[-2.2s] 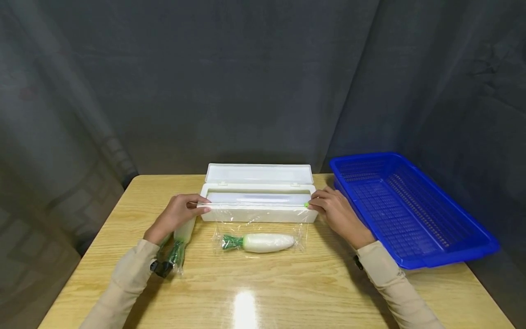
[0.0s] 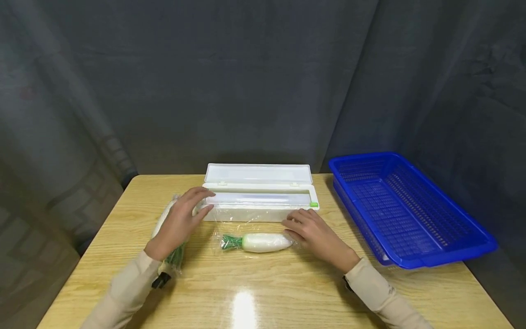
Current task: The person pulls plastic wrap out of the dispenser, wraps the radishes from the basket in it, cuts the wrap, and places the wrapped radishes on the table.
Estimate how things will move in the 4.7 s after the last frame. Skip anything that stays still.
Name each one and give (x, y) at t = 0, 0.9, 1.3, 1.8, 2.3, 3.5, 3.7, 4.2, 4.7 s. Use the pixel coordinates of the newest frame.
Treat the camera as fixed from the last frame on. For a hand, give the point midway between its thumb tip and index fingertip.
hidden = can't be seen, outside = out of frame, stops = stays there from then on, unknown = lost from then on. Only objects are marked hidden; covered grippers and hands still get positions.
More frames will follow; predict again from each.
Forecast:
left hand: (215, 204) (255, 250) (254, 245) (255, 243) (256, 241) (256, 240) (256, 240) (256, 239) (245, 216)
right hand: (287, 232) (277, 247) (278, 244) (278, 244) (277, 242) (278, 239) (279, 238) (276, 242) (277, 237)

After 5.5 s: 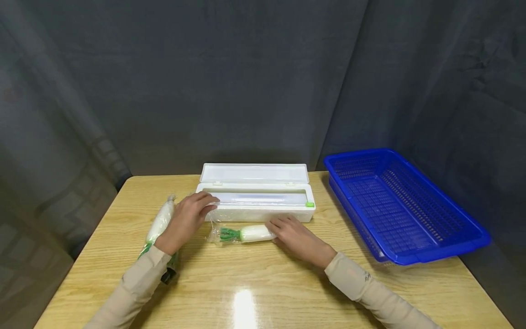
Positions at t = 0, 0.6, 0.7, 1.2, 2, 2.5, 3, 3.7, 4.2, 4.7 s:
clear plastic wrap sheet: (251, 227) (249, 229) (249, 229) (254, 229) (258, 229) (259, 230) (259, 233) (260, 234) (260, 236) (259, 239)
left hand: (218, 205) (220, 208) (220, 208) (243, 226) (254, 240) (253, 239) (254, 239) (254, 240) (255, 243) (254, 245)
right hand: (272, 234) (272, 235) (271, 235) (273, 236) (272, 232) (271, 235) (280, 241) stops

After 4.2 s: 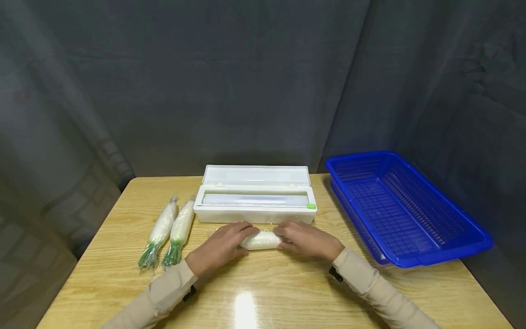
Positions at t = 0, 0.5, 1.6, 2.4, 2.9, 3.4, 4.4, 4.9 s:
left hand: (256, 244) (255, 246) (257, 247) (255, 246) (255, 245) (254, 242) (234, 243) (227, 241)

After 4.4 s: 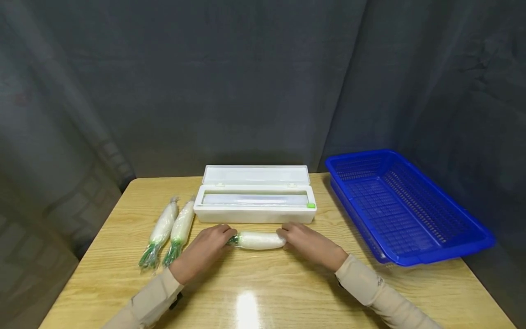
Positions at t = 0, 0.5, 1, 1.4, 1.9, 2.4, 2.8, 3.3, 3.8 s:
white radish with green leaves: (257, 240) (257, 240) (258, 240) (261, 242) (263, 242) (261, 241) (241, 236) (182, 212) (140, 220)
clear plastic wrap sheet: (257, 240) (257, 240) (258, 240) (261, 242) (263, 242) (261, 241) (241, 236) (182, 212) (140, 220)
left hand: (235, 243) (227, 241) (244, 243) (254, 244) (255, 241) (253, 246) (237, 240) (184, 208) (141, 213)
right hand: (285, 247) (286, 248) (285, 244) (292, 239) (293, 243) (286, 237) (284, 223) (294, 214) (303, 208)

